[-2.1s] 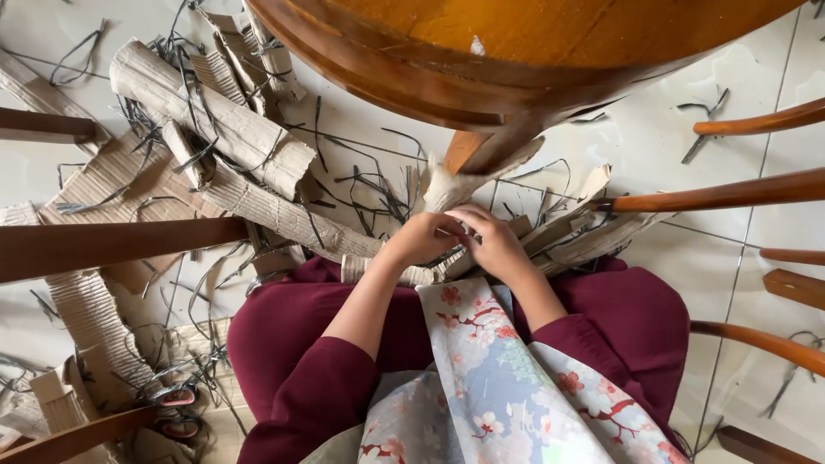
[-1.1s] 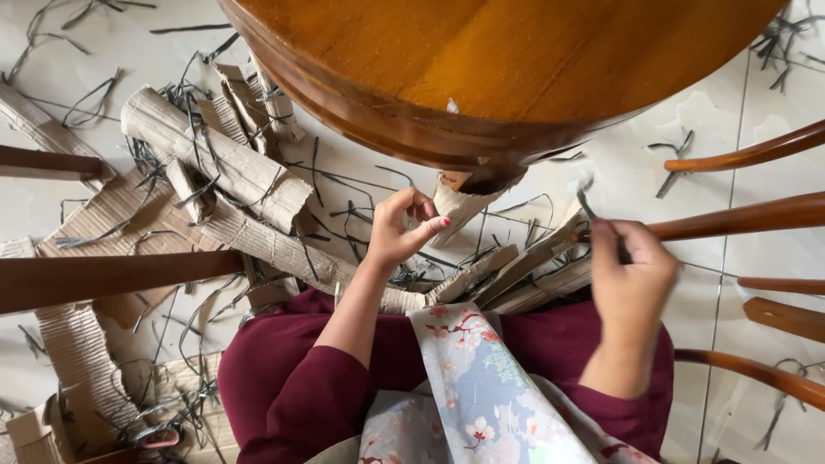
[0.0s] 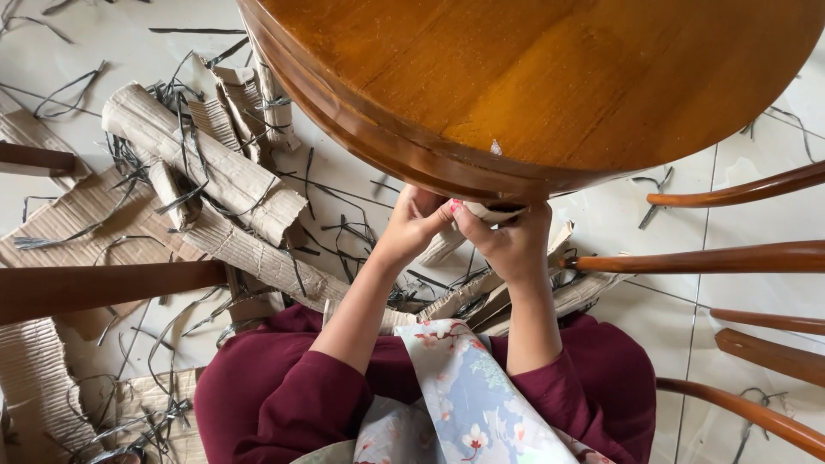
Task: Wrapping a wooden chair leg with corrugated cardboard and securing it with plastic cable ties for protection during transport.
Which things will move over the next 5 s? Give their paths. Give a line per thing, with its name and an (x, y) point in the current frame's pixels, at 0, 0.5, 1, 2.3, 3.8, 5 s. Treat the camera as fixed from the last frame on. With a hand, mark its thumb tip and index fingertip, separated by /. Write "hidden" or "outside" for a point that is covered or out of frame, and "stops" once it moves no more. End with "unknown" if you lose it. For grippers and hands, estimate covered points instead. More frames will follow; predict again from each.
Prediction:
black plastic tie: hidden hidden hidden (513, 231) (479, 231) (457, 218)
left hand: (460, 205)/(454, 161) (461, 205)/(442, 185) (488, 238)/(494, 238) (499, 250)/(511, 244) (446, 216)/(465, 232) (481, 248)/(465, 193)
right hand: (460, 204)/(490, 171) (461, 209)/(500, 172) (511, 225)/(505, 227) (522, 231)/(514, 232) (511, 235)/(491, 255) (512, 221)/(503, 231)

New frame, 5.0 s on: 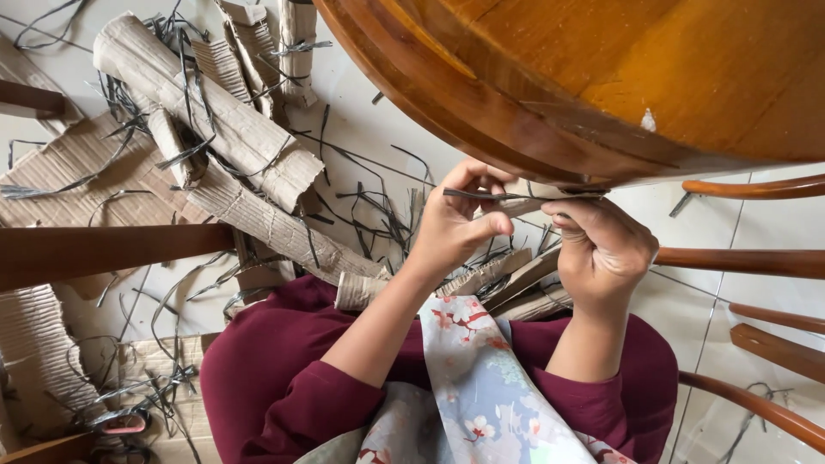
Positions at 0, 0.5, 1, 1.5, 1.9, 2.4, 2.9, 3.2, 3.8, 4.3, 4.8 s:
black plastic tie: (496, 196) (533, 201) (562, 219) (530, 198) (535, 198) (527, 194) (530, 200) (532, 200) (530, 200) (534, 207) (530, 207)
left hand: (521, 231)/(505, 168) (537, 204)/(532, 200) (541, 219)/(542, 210) (534, 208)/(524, 210) (521, 212)/(514, 187) (526, 204)/(511, 221) (527, 207)/(521, 201) (517, 218)/(519, 211) (527, 202)/(501, 222) (511, 199)/(493, 226) (498, 182)/(474, 194)
right hand: (562, 204)/(548, 214) (571, 206)/(555, 214) (498, 228)/(495, 237) (540, 207)/(544, 211) (548, 196)/(540, 207) (548, 197)/(536, 203) (550, 204)/(537, 210) (550, 205)/(538, 212) (542, 207)/(535, 208) (560, 211)/(558, 216) (555, 220)/(558, 225)

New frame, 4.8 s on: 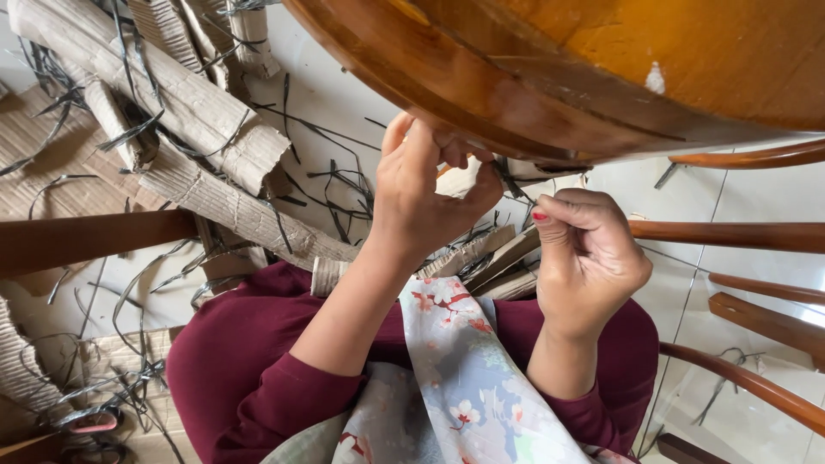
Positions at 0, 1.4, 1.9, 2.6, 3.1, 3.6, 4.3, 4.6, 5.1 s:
black plastic tie: hidden (367, 227) (430, 208) (623, 190) hidden hidden (491, 218) (492, 212) (488, 208)
left hand: (478, 156)/(452, 172) (350, 188)/(338, 166) (404, 187)/(401, 205) (445, 141)/(434, 131) (453, 150)/(465, 155) (425, 146)/(430, 145) (478, 224)/(486, 214) (485, 221)/(495, 207) (468, 204)/(482, 210)
right hand: (539, 196)/(543, 203) (381, 208)/(374, 219) (462, 225)/(452, 221) (612, 180)/(605, 196) (543, 180)/(551, 190) (515, 156)/(527, 161) (501, 217)/(508, 216) (474, 233)/(485, 233) (493, 211)/(500, 205)

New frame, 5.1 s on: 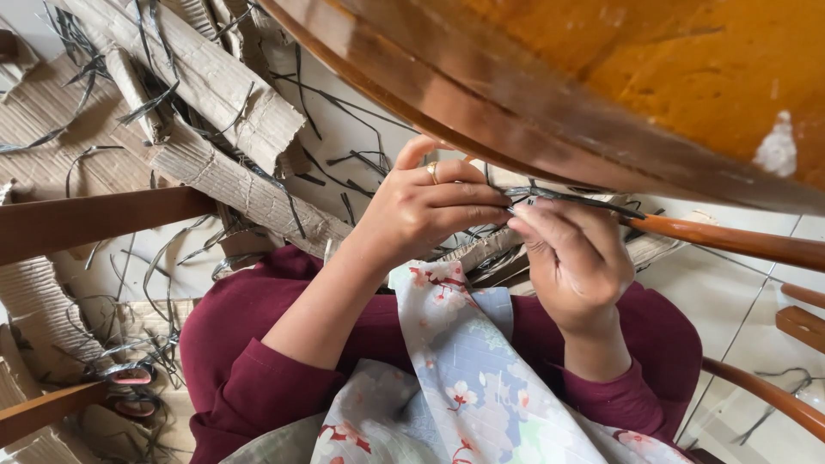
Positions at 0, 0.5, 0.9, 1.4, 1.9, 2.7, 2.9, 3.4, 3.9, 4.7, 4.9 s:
black plastic tie: (511, 210) (492, 194) (481, 188) (476, 187) (488, 194) (501, 202) (498, 202) (498, 181) (499, 192) (496, 191) (497, 183)
left hand: (487, 205)/(504, 211) (487, 189)/(488, 186) (460, 174)/(461, 165) (462, 211)/(464, 221) (459, 166)/(465, 185) (481, 186)/(492, 200) (482, 197)/(488, 200) (491, 197)/(498, 201) (486, 197)/(488, 204) (488, 186)/(494, 187) (488, 177)/(489, 171)
right hand: (516, 214)/(524, 209) (517, 207)/(493, 199) (513, 208)/(492, 206) (482, 206)/(482, 206) (491, 209)/(503, 215) (506, 217)/(513, 223) (494, 218)/(507, 224) (489, 218)/(504, 220) (491, 213)/(503, 209) (499, 190)/(491, 200) (504, 190)/(497, 196)

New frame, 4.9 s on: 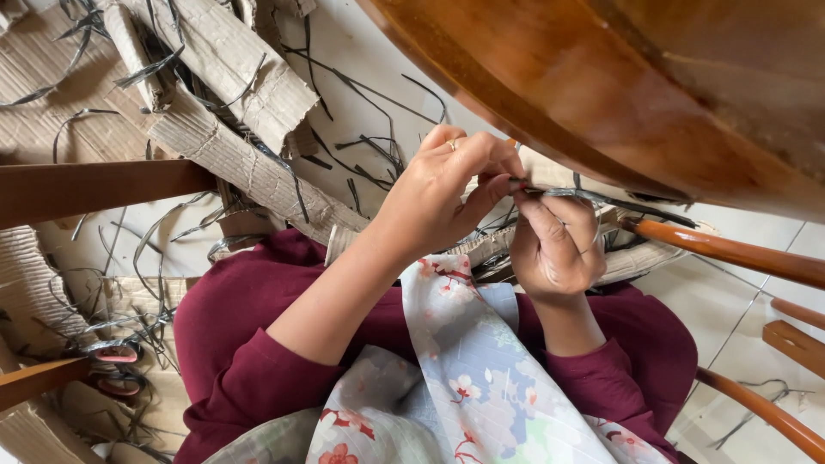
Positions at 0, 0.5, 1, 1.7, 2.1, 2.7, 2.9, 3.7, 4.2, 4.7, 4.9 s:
left hand: (516, 175)/(518, 169) (509, 202)/(501, 203) (510, 200)/(479, 143) (501, 199)/(474, 152) (496, 171)/(462, 143) (451, 180)/(454, 148) (428, 203)/(429, 172) (455, 333)/(456, 321) (457, 333)/(462, 317) stops
right hand: (528, 189)/(520, 195) (526, 185)/(518, 187) (522, 191)/(515, 194) (520, 196)/(500, 205) (523, 203)/(525, 242) (486, 238)/(490, 218) (483, 248)/(486, 248) (482, 231)/(480, 224) (472, 233)/(468, 235) (433, 244)/(412, 225) (430, 235)/(430, 234)

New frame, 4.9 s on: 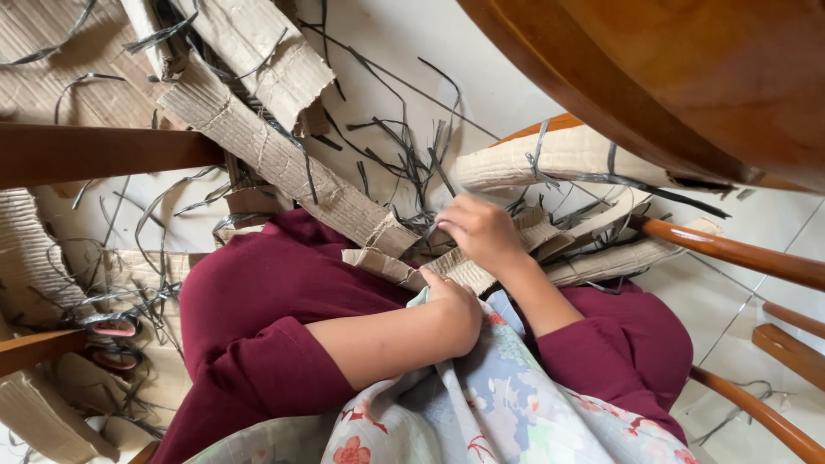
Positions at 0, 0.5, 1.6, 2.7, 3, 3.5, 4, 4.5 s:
black plastic tie: (442, 178) (494, 175) hidden (476, 108) (510, 191) (503, 211) (497, 189) (497, 188)
left hand: (460, 329)/(466, 307) (464, 299)/(455, 284) (459, 129)/(456, 86) (475, 153)/(469, 154) (494, 212)/(486, 207) (497, 209)/(525, 207) (495, 200)/(493, 207) (491, 195)/(492, 179)
right hand: (438, 225)/(439, 223) (483, 209)/(484, 220) (646, 193)/(640, 191) (556, 165)/(559, 194) (530, 191)/(536, 199) (503, 221)/(499, 232) (499, 199)/(503, 205) (484, 206)/(503, 198)

